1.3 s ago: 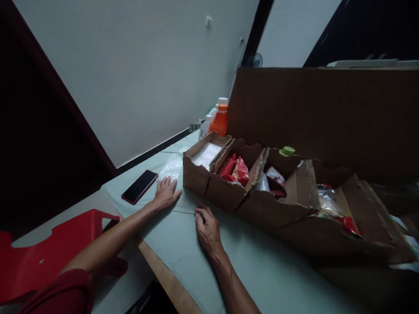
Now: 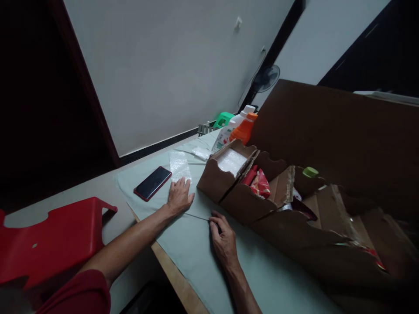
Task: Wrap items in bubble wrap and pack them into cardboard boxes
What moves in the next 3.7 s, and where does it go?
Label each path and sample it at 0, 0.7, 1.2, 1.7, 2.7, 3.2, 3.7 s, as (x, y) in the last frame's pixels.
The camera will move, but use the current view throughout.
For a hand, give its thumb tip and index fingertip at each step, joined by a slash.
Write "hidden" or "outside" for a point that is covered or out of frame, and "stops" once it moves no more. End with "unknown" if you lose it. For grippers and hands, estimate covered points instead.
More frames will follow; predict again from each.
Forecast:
flat bubble wrap sheet: (179, 167) (186, 175) stops
small bubble wrap sheet: (201, 153) (201, 153) (203, 154) (203, 154) (192, 161) hidden hidden
left hand: (192, 194)/(190, 180) (194, 164)/(199, 162) (199, 157)/(198, 152) (201, 148)/(199, 146) (194, 170)/(196, 161) (192, 183)/(188, 177) (265, 266)/(255, 251)

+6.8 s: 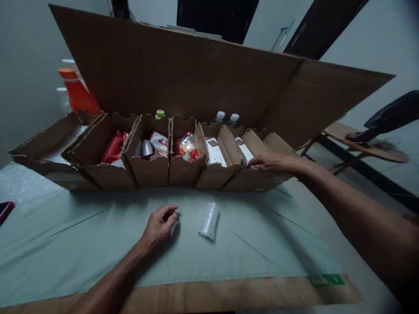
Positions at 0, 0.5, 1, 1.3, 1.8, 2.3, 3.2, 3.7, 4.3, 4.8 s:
bubble wrap strip: hidden hidden hidden (220, 183) (183, 212) (188, 210) (186, 220) (188, 226) (182, 231) (191, 238)
folded bubble wrap piece: hidden hidden hidden hidden hidden hidden hidden hidden (179, 193) (173, 207)
left hand: (177, 213)/(179, 209) (176, 213)/(180, 208) (177, 213)/(180, 208) (180, 224)/(182, 203) (167, 208)/(169, 200) (177, 219)/(179, 201) (164, 206)/(166, 193) (167, 205)/(164, 194) (142, 194)/(145, 190) (170, 209)/(168, 200)
right hand: (250, 166)/(249, 169) (239, 170)/(242, 167) unknown

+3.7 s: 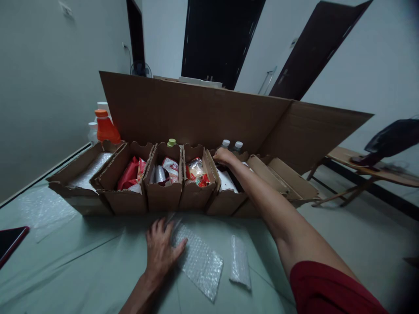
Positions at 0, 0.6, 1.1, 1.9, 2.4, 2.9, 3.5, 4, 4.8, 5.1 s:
bubble wrap strip: (198, 260) (194, 263) (204, 273) (204, 269) (207, 271) (204, 270) (211, 267) stops
folded bubble wrap piece: hidden (193, 219) (187, 233) stops
curled bubble wrap piece: hidden hidden (193, 168) (220, 203) (215, 246) stops
curled bubble wrap piece: hidden hidden hidden hidden hidden (157, 164) (169, 249) stops
small bubble wrap piece: hidden hidden hidden hidden hidden hidden hidden (121, 181) (137, 252) (130, 257)
left hand: (176, 234)/(173, 221) (153, 221)/(154, 217) (180, 239)/(178, 228) (167, 227)/(169, 222) (169, 229)/(172, 224) (165, 227)/(170, 221) (146, 231)/(150, 223) (140, 230)/(147, 224) (144, 233)/(147, 226) (145, 228)/(145, 215)

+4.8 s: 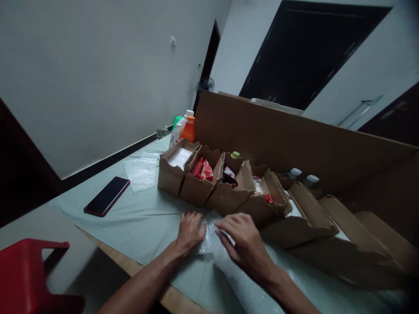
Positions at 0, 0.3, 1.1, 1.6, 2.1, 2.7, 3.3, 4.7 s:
long bubble wrap sheet: (180, 158) (180, 157) (214, 208) (200, 279) (209, 274) (211, 290) (196, 278) (206, 278)
left hand: (203, 225)/(205, 220) (206, 221)/(205, 211) (193, 203)/(195, 202) (197, 268)/(186, 238) (203, 266)/(192, 235) outside/(210, 263) unknown
right hand: (218, 230)/(214, 229) (186, 162)/(186, 164) (249, 216)/(236, 211) (247, 297)/(238, 265) (266, 304)/(254, 290) (252, 292)/(237, 290) outside/(239, 308) outside

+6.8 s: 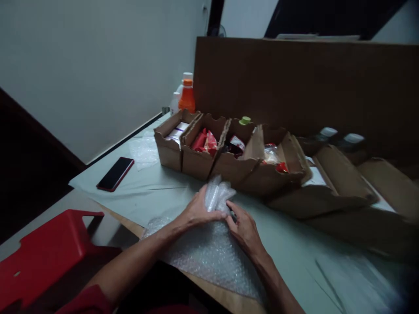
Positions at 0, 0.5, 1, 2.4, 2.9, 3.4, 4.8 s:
long bubble wrap sheet: (203, 255) (203, 255) (203, 255) (203, 255) (186, 233) (178, 213) (140, 139)
bunch of bubble wrap pieces: (219, 196) (151, 178) (126, 135) (146, 151) (146, 151) (146, 151) hidden
left hand: (225, 216)/(213, 184) (147, 185)/(143, 176) (124, 137)/(111, 128) (160, 211)/(163, 195) (171, 237)/(174, 214) (148, 227)/(151, 220) (131, 125)/(126, 102)
right hand: (227, 214)/(222, 202) (173, 201)/(167, 183) (195, 215)/(194, 204) unknown

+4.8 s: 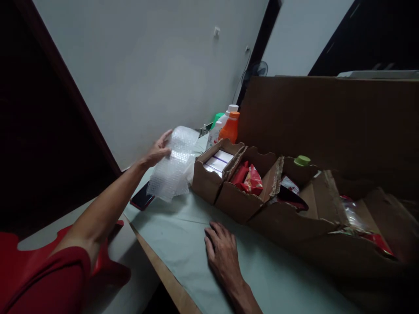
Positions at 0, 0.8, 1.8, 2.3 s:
long bubble wrap sheet: (174, 163) (175, 187) stops
left hand: (173, 152)/(172, 131) (235, 258)/(235, 239) (254, 281)/(248, 263) (259, 296)/(254, 273)
right hand: (209, 236)/(203, 230) (202, 255)/(202, 249) unknown

